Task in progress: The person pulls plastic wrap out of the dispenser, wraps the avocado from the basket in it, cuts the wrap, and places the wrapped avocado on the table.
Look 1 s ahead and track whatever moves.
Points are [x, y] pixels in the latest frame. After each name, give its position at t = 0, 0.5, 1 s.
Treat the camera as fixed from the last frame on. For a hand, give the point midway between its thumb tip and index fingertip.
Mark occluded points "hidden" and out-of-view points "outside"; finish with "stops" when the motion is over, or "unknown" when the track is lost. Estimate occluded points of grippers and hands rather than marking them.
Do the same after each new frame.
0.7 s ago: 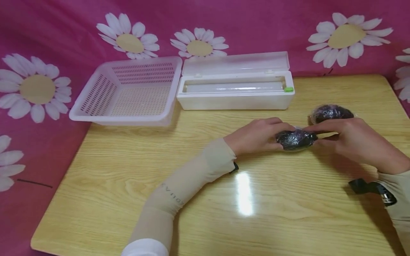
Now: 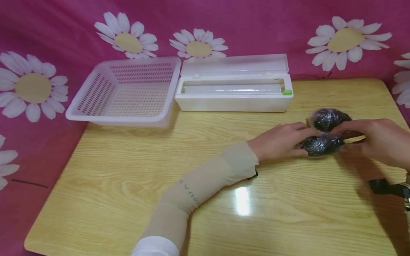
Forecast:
plastic-wrapped dark avocado: [322, 145] [335, 146] [342, 147]
left hand: [314, 145] [326, 146] [334, 147]
right hand: [334, 141] [344, 141] [354, 141]

